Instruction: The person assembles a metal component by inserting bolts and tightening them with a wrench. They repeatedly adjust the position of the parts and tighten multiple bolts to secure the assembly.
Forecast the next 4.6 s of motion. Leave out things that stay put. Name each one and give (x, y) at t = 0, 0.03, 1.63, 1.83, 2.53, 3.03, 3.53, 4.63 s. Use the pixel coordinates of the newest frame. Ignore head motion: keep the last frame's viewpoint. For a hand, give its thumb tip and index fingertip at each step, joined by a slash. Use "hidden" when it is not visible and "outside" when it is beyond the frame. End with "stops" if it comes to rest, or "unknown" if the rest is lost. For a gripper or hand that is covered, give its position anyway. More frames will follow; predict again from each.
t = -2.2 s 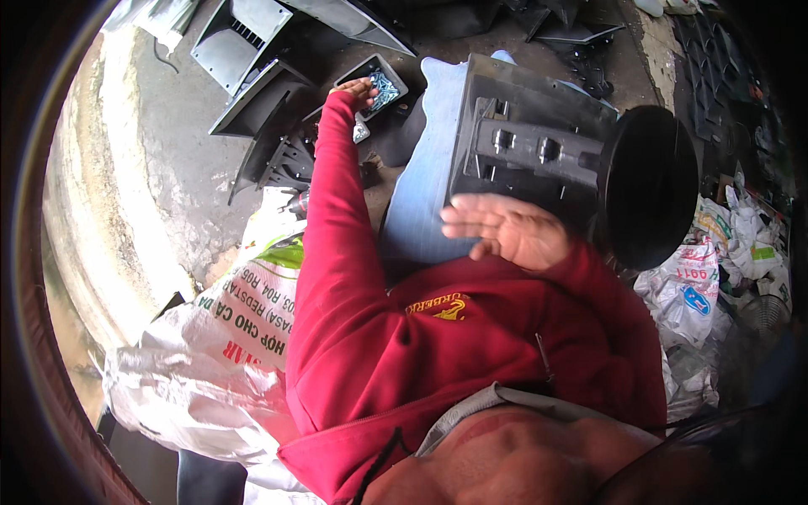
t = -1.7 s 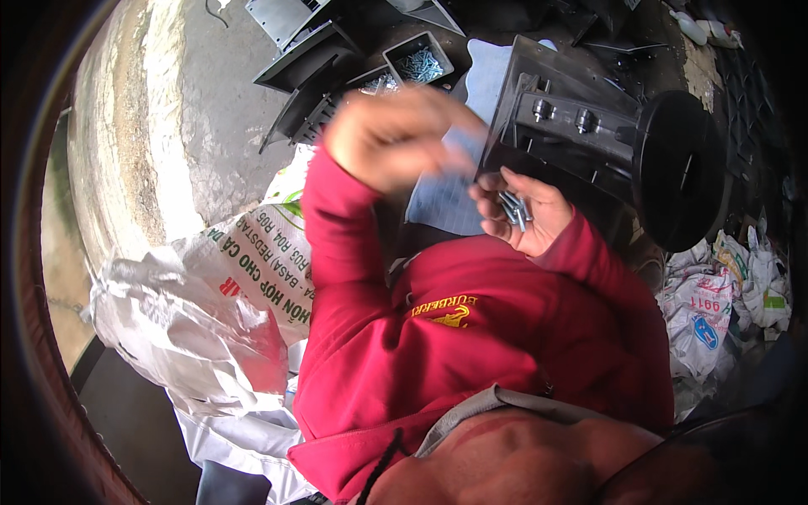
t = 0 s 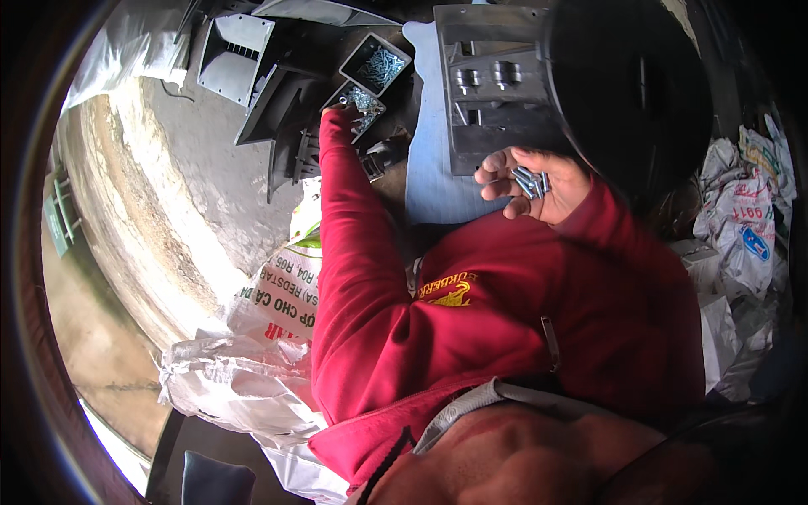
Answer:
silver combination wrench: (343, 104) (345, 103) (536, 216) (543, 204) (500, 211) (505, 215) (525, 193) (417, 153)
handful of silver bolts: (530, 182) (533, 184) (554, 192) (549, 193) (533, 196) (529, 197) (541, 194) hidden
left hand: (354, 106)/(349, 107) (354, 107)/(350, 108) (540, 205)/(563, 182) (545, 207)/(554, 176) (508, 207)/(518, 189) (506, 218)/(512, 202) (518, 203)/(516, 186) (446, 148)/(443, 140)
right hand: (521, 148)/(492, 170) (523, 148)/(492, 169) (545, 151)/(516, 159) (534, 152)/(511, 162) (528, 156)/(482, 169) (521, 165)/(477, 173) (526, 165)/(486, 163) (498, 133)/(487, 134)

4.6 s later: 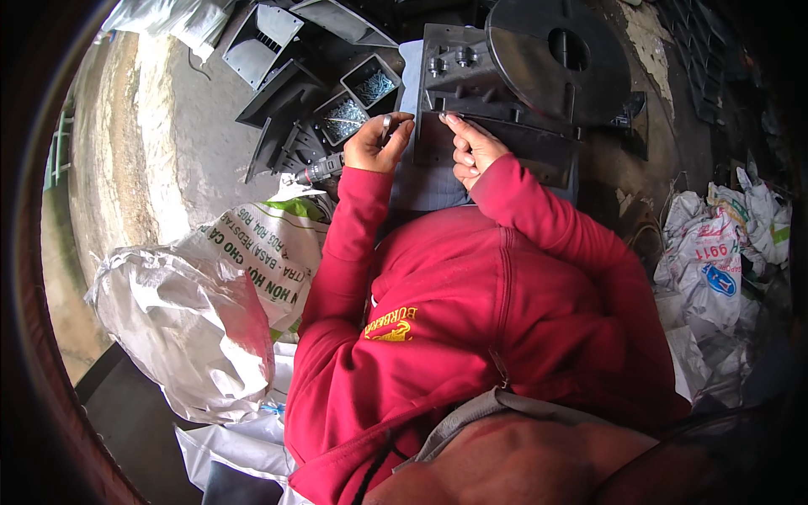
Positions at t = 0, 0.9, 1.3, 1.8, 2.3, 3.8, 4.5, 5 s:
black stand assembly with round disc base: (518, 88) (519, 93) (523, 91) (516, 86) (517, 89) (511, 82) (514, 72) (520, 69)
silver combination wrench: (385, 129) (370, 136) (353, 128) (396, 62) (397, 49) (428, 120) (437, 111) (445, 115)
left hand: (409, 127)/(409, 123) (401, 140)/(398, 130) (399, 132)/(394, 114) (410, 71)/(426, 50) (415, 58)/(435, 57) (438, 118)/(435, 102) (441, 121)/(433, 100) (447, 119)/(441, 99)
right hand: (454, 118)/(446, 124) (462, 109)/(446, 121) (455, 110)/(467, 129) (454, 112)/(472, 133) (456, 111)/(472, 131) (458, 107)/(458, 116) (460, 102)/(469, 119) (462, 101)/(475, 123)

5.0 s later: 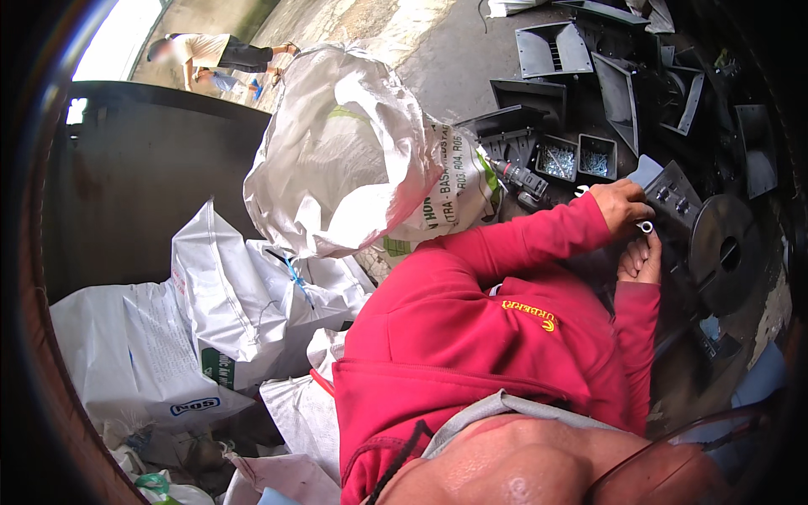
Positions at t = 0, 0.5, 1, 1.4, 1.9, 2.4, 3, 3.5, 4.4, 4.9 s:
black stand assembly with round disc base: (703, 242) (703, 241) (686, 246) (683, 243) (682, 245) (682, 245) (685, 249) stops
silver combination wrench: (641, 226) (634, 217) (625, 216) (623, 213) (615, 209) (619, 210) (612, 209) (619, 209) (574, 247) (615, 250)
left hand: (640, 230)/(649, 215) (640, 225)/(644, 208) (629, 218)/(643, 208) (632, 217)/(641, 207) (632, 214)/(637, 205) (632, 212)/(640, 204) (634, 215)/(634, 204) (629, 212)/(639, 205) (563, 246)/(560, 250) (617, 241)/(618, 260)
right hand: (653, 229)/(648, 250) (655, 226)/(650, 248) (642, 225)/(639, 234) (641, 225)/(638, 234) (643, 228)/(635, 232) (639, 226)/(637, 235) (640, 227)/(639, 239) (645, 229)/(636, 237) (642, 227)/(639, 243) (646, 230)/(635, 259)

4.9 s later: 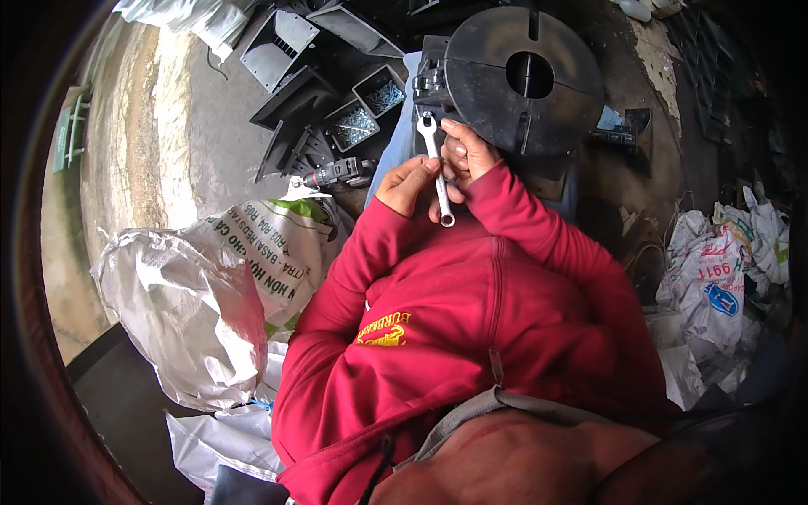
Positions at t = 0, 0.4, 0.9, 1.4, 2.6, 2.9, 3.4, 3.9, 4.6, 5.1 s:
silver combination wrench: (437, 169) (445, 164) (388, 137) (431, 169) (375, 156) (437, 169) (399, 159) (436, 161) (401, 141) (444, 160)
left hand: (430, 161)/(449, 173) (439, 151)/(460, 164) (385, 127)/(392, 147) (428, 152)/(441, 168) (389, 138)/(395, 156) (433, 147)/(444, 164) (411, 141)/(415, 159) (427, 131)/(440, 145) (419, 125)/(422, 145) (434, 126)/(445, 142)
right hand: (452, 123)/(466, 154) (453, 125)/(466, 158) (445, 128)/(454, 138) (449, 125)/(465, 153) (445, 127)/(456, 137) (447, 127)/(455, 148) (445, 126)/(455, 138) (448, 125)/(456, 146) (446, 126)/(458, 139) (445, 128)/(455, 147)

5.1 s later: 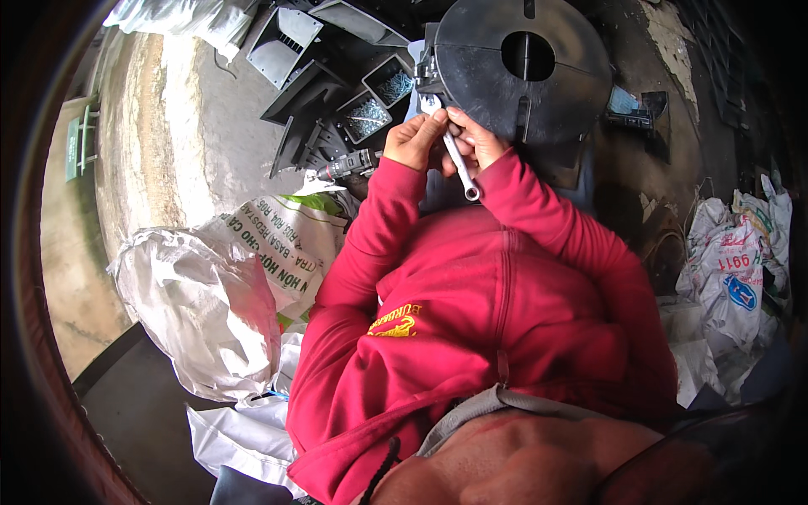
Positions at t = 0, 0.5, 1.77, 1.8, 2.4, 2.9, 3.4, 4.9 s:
silver combination wrench: (451, 148) (434, 157) (431, 162) (438, 159) (390, 139) (497, 177) (536, 184) (529, 159)
left hand: (438, 113)/(451, 129) (429, 123)/(441, 142) (426, 125)/(437, 144) (430, 124)/(443, 141) (419, 111)/(414, 130) (498, 179)/(514, 166) (529, 181)/(554, 170) (529, 169)/(542, 146)
right hand: (450, 115)/(462, 134) (450, 112)/(461, 127) (452, 116)/(458, 133) (452, 115)/(456, 133) (456, 117)/(456, 130) (572, 142)/(514, 147) (557, 147)/(528, 154) (542, 159)/(530, 152)

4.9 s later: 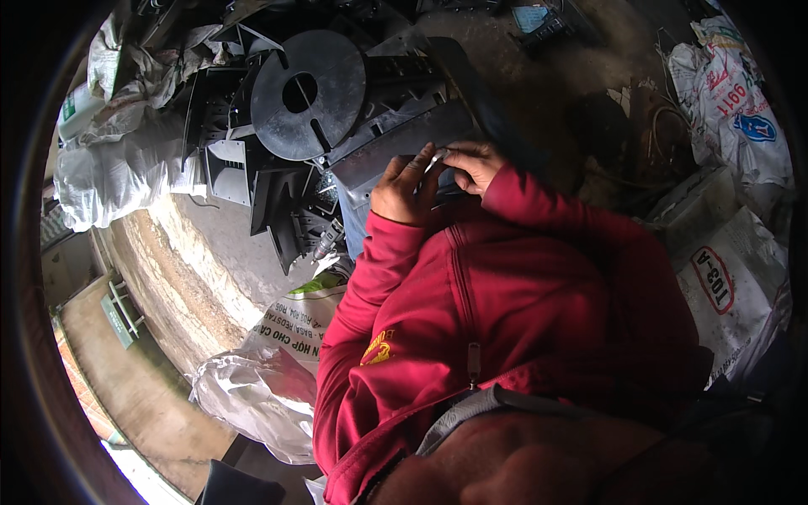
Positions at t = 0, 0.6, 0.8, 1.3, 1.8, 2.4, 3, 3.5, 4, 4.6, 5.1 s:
black stand assembly with round disc base: (347, 111) (348, 113) (348, 113) (356, 106) (355, 109) (354, 106) (360, 98) stops
silver combination wrench: (427, 167) (374, 171) (382, 170) (385, 172) (397, 174) (401, 154) (443, 132) (450, 138) (448, 131) (442, 128) (436, 140)
single silver bolt: (442, 153) (441, 117) (440, 111) (447, 104) hidden hidden hidden hidden hidden hidden hidden
left hand: (434, 173)/(429, 147) (377, 172)/(372, 167) (385, 171)/(377, 169) (389, 173)/(379, 172) (390, 183)/(386, 173) (413, 134)/(405, 122) (434, 119)/(437, 101) (431, 118)/(440, 105) (436, 111)/(435, 96) (432, 112)/(430, 97) (426, 113)/(429, 96)
right hand: (443, 154)/(433, 154) (452, 118)/(442, 124) (445, 111)/(446, 125) (454, 106)/(452, 113) (453, 96)/(450, 107) (452, 96)/(461, 110) (453, 101)/(456, 115) (449, 106)/(451, 119) (445, 106)/(444, 117) (442, 104)/(442, 121) (437, 105)/(437, 117)

